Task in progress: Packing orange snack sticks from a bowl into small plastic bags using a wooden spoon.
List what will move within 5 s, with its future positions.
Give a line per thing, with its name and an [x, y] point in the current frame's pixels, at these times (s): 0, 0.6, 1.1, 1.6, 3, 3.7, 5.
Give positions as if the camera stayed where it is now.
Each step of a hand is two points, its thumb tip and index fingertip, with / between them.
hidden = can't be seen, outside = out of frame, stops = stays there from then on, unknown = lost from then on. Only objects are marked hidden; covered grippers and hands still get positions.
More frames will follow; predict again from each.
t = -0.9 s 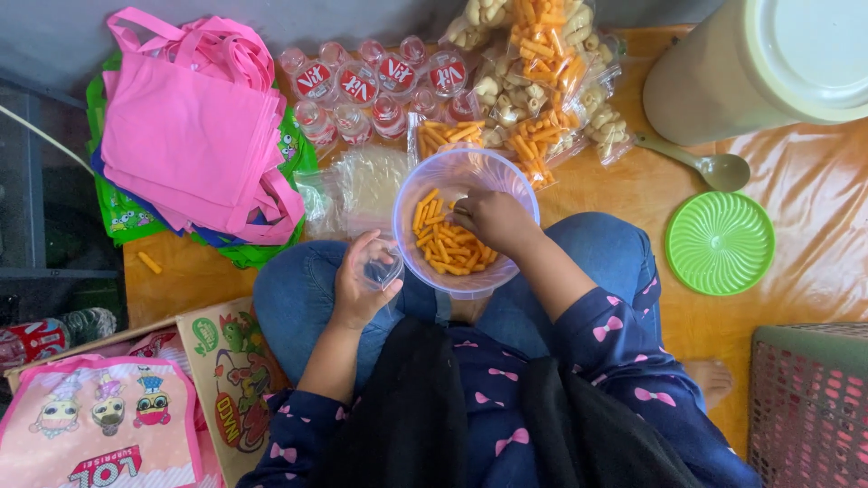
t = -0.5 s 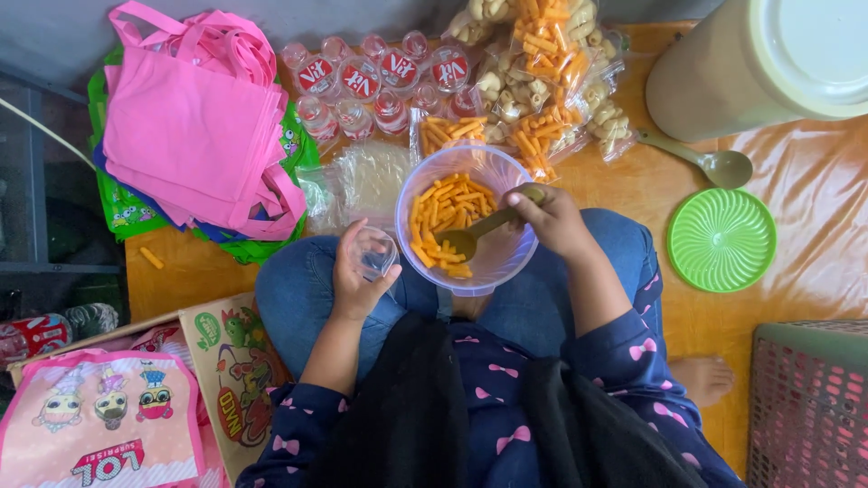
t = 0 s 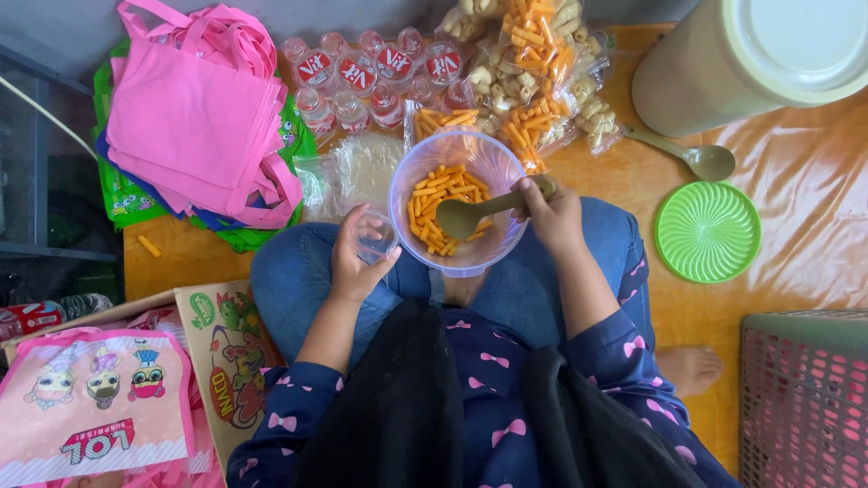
olive-brown spoon: [488, 207] [477, 224] [500, 192] [494, 179] [455, 227] [452, 236] [485, 216]
right hand: [524, 178]/[517, 188] [488, 208]/[483, 211] [579, 169]/[554, 183] [569, 169]/[551, 178] [480, 208]/[477, 213] [457, 228]/[459, 228] [506, 190]/[496, 194]

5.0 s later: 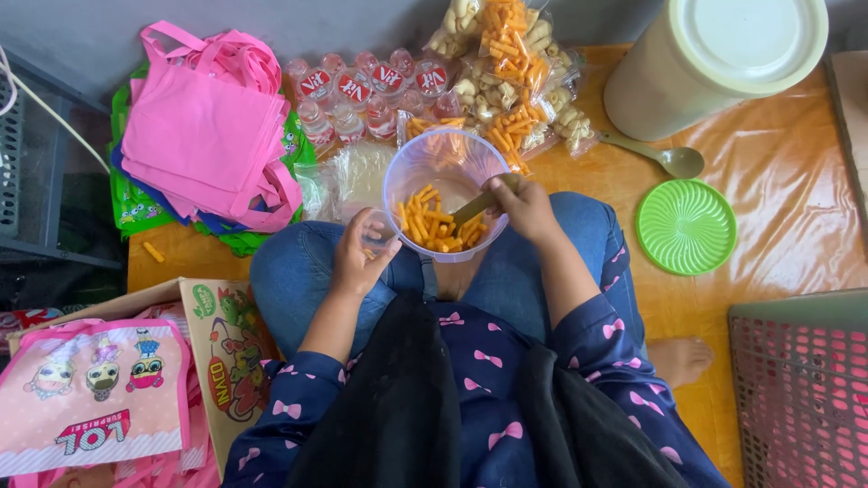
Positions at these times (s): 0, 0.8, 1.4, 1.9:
olive-brown spoon: [475, 207] [461, 191] [460, 198] [447, 201]
right hand: [492, 181]/[483, 187] [512, 176]/[497, 181] [517, 171]/[503, 177] [519, 195]/[500, 198]

